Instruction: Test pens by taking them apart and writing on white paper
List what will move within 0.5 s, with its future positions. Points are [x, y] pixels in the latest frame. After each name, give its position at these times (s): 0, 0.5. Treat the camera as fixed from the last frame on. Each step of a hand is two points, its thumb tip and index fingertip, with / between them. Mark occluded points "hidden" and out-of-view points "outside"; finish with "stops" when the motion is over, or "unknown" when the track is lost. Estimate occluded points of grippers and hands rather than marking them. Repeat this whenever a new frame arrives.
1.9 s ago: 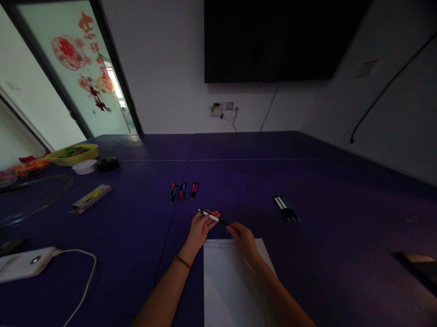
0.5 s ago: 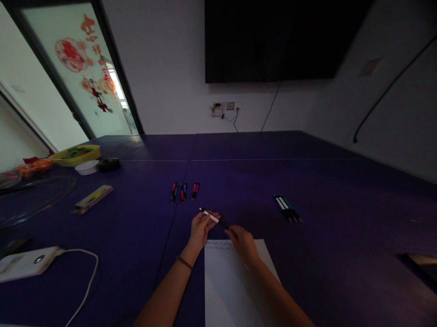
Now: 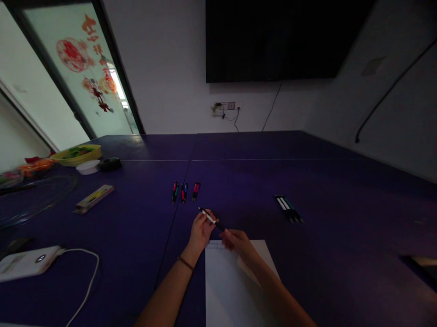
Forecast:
black and white pen: [212, 220] [198, 228]
left hand: [206, 212]/[208, 214] [187, 211]/[190, 225]
right hand: [226, 229]/[223, 239] [234, 222]/[227, 231]

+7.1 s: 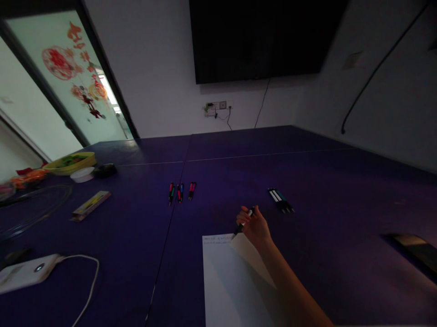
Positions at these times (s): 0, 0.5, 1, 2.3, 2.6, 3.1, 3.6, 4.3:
black and white pen: [244, 223] [248, 223] [254, 230] [247, 244] [239, 245] [233, 242] stops
white sheet of paper: [237, 280] [241, 280] [245, 281] [264, 272] stops
right hand: [253, 206]/[247, 208] [250, 204]/[247, 205] [263, 217]/[247, 225] [228, 238]/[235, 248] [222, 242]/[227, 250] stops

